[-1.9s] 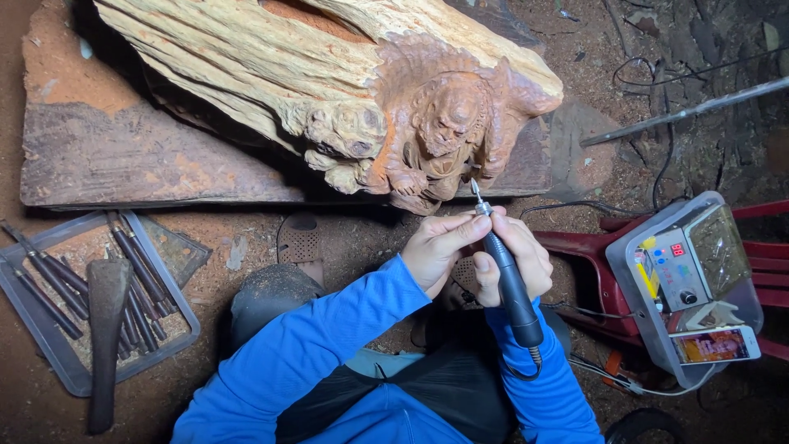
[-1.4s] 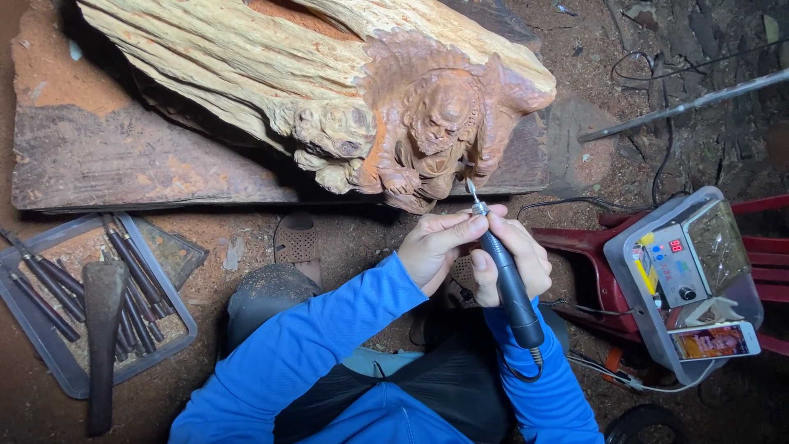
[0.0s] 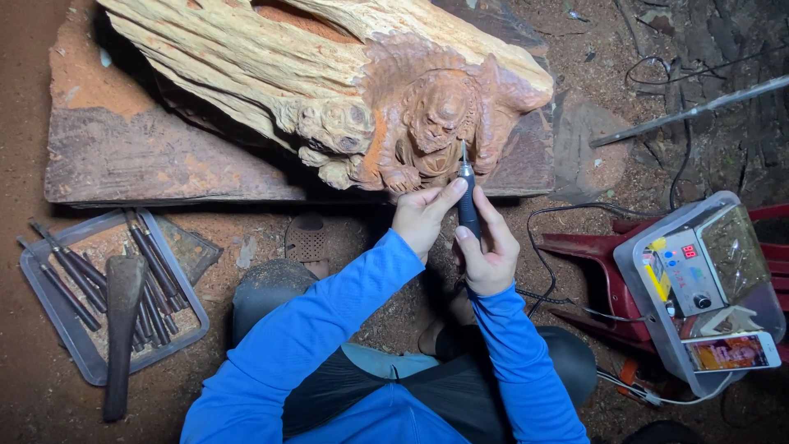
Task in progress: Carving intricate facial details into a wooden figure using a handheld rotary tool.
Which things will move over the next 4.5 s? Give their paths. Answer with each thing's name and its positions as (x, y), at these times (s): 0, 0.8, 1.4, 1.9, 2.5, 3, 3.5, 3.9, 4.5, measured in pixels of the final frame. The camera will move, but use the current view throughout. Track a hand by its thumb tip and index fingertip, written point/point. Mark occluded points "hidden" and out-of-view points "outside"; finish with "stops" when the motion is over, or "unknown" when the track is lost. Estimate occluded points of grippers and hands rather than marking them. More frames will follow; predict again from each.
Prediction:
black handheld rotary carving tool: (469, 210) (465, 207) (461, 207) (462, 210) (494, 267) (511, 234) (504, 218) stops
left hand: (465, 183)/(465, 191) (463, 177)/(465, 190) (461, 177)/(459, 189) (463, 180)/(461, 190) (480, 205)/(501, 212) (482, 178)/(490, 183) (475, 161)/(484, 169) stops
right hand: (461, 227)/(480, 187) (459, 221)/(477, 181) (454, 220)/(474, 183) (450, 225)/(476, 192) (520, 292)/(497, 224) (470, 208)/(483, 181) (469, 189)/(476, 168) stops

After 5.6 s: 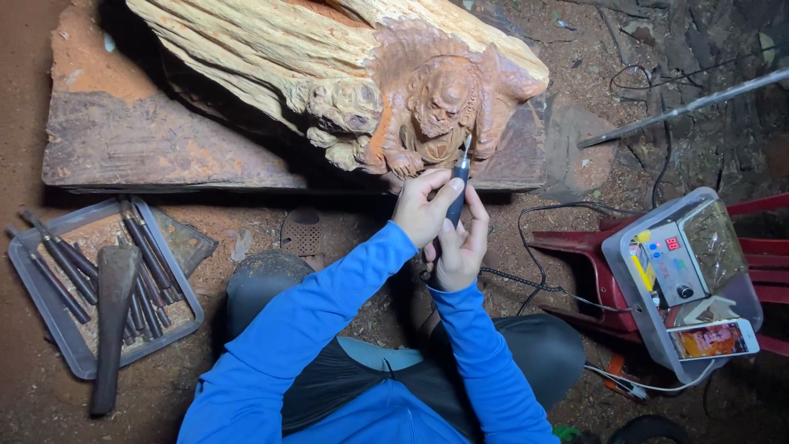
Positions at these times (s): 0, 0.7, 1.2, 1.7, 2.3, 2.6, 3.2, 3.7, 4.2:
black handheld rotary carving tool: (455, 203) (456, 186) (454, 191) (451, 193) (454, 194) (458, 205) (459, 191) stops
left hand: (459, 184)/(466, 180) (458, 168)/(459, 156) (454, 172)/(458, 161) (454, 173)/(457, 165) (454, 176)/(458, 168) (458, 180)/(460, 168) (459, 172)/(455, 161) stops

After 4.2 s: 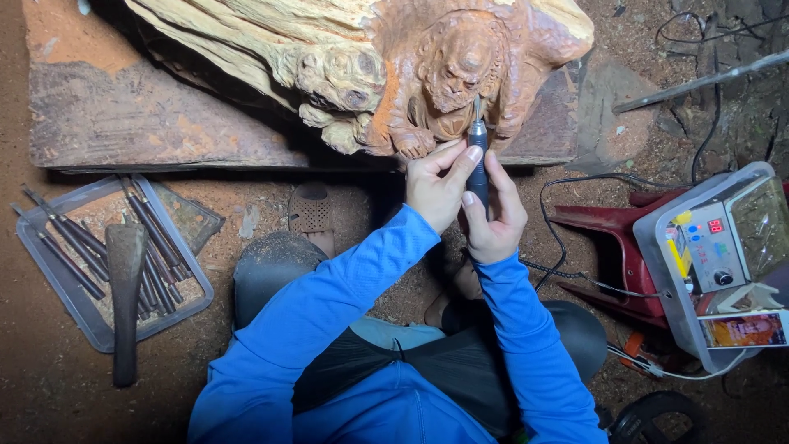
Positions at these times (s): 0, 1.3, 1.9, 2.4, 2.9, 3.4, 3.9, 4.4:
black handheld rotary carving tool: (477, 175) (480, 177) (479, 184) (534, 254) (516, 202) (514, 195) (516, 195) (466, 235)
left hand: (479, 151)/(474, 138) (483, 152)/(476, 138) (480, 156)/(479, 148) (512, 191)/(537, 190) (496, 144)/(508, 136) (492, 127)/(518, 131) (501, 127)/(523, 133) (484, 189)/(498, 207)
right hand: (468, 194)/(495, 158) (472, 193)/(497, 159) (468, 204)/(492, 167) (505, 260)/(540, 220) (485, 185)/(498, 155) (488, 173)/(498, 146) (489, 172)/(500, 146) (472, 265)/(479, 215)

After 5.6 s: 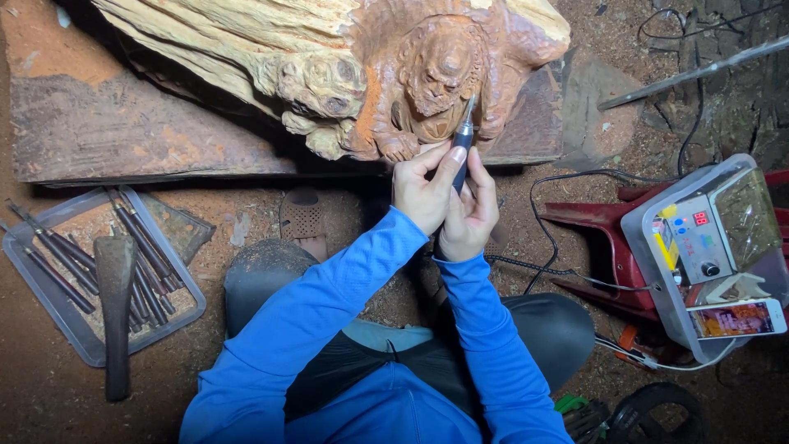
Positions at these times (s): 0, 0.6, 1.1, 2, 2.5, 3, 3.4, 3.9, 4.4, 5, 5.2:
black handheld rotary carving tool: (460, 169) (456, 169) (454, 188) (478, 200) (474, 186) (470, 188) (470, 191) (466, 199) (459, 208) (441, 200) (435, 184)
left hand: (461, 152)/(461, 141) (455, 155)/(456, 145) (457, 163)/(455, 152) (473, 177)/(470, 171) (472, 161)/(471, 159) (470, 162)/(469, 163) (469, 166)/(468, 170) (463, 174)/(462, 176) (456, 182)/(457, 185) (445, 178)/(442, 171) (441, 163)/(436, 158)
right hand: (447, 184)/(475, 152) (450, 187)/(479, 152) (444, 208)/(474, 158) (467, 219)/(491, 180) (462, 209)/(486, 165) (460, 211)/(482, 167) (459, 215)/(481, 172) (456, 221)/(476, 178) (448, 228)/(469, 187) (428, 221)/(461, 183) (421, 205)/(452, 170)

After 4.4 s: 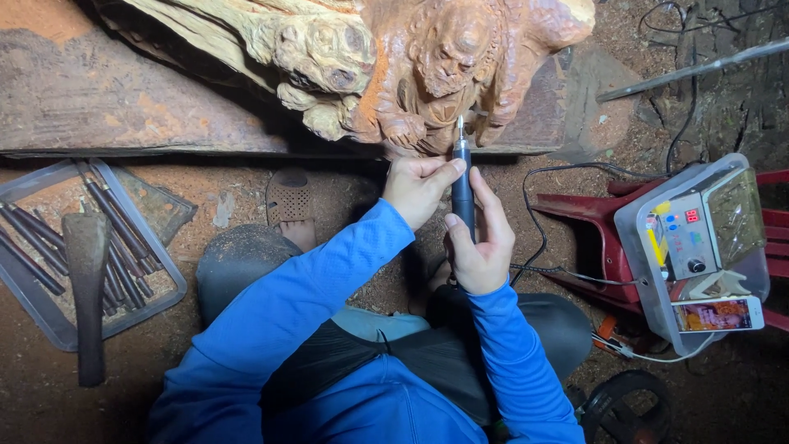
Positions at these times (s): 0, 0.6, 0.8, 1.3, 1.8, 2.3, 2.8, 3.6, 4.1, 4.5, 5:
black handheld rotary carving tool: (462, 195) (444, 186) (439, 169) (438, 164) (434, 170) (425, 199) (426, 171) (417, 172) (415, 179) (410, 184) (426, 222)
left hand: (460, 167)/(460, 171) (451, 162)/(447, 155) (446, 146)/(441, 141) (445, 140)/(439, 136) (443, 146)/(439, 143) (432, 170)/(430, 170) (442, 149)/(434, 146) (430, 154)/(422, 151) (423, 158)/(420, 160) (421, 159)/(418, 164) (439, 206)/(447, 197)
right hand: (450, 215)/(475, 173) (429, 207)/(467, 169) (422, 190)/(457, 154) (425, 185)/(457, 146) (417, 195)/(454, 154) (410, 218)/(446, 177) (408, 194)/(447, 150) (396, 200)/(440, 154) (393, 204)/(435, 159) (391, 208)/(433, 161) (396, 247)/(422, 196)

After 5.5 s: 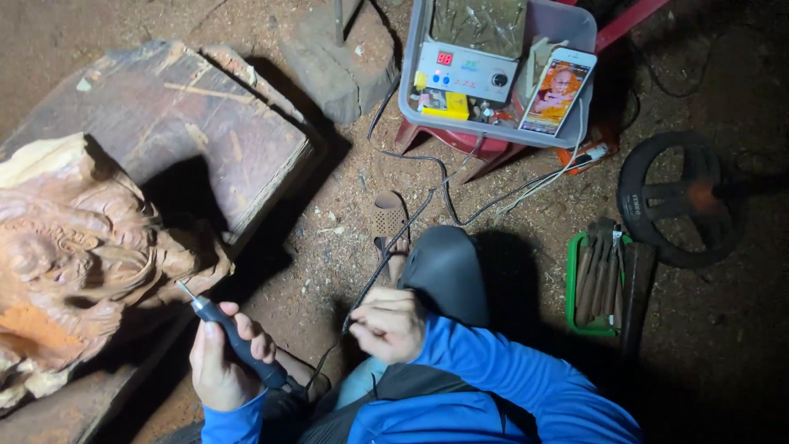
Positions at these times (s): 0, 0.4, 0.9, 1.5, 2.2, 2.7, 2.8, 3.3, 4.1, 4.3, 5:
black handheld rotary carving tool: (239, 342) (280, 334) (303, 315) (325, 300) (313, 314) (307, 306) (299, 305) (258, 255) (229, 265) (230, 261) (239, 256)
left hand: (208, 323)/(231, 306) (262, 312)/(281, 297) (288, 288)/(304, 278) (315, 271)/(328, 264) (308, 291)/(324, 282) (285, 295)/(299, 277) (276, 293)/(291, 277) (233, 252)/(237, 235) (196, 260)/(211, 251) (199, 255)/(213, 243) (216, 248)/(233, 237)
right hand: (357, 326)/(371, 332) (477, 305)/(487, 268) (577, 192)/(581, 178) (607, 120)/(623, 87) (496, 127)/(494, 126) (336, 342)/(314, 282) (315, 341)/(291, 292) (277, 269)/(237, 239) (247, 277)/(204, 264) (251, 274)/(209, 258) (254, 273)/(209, 260)

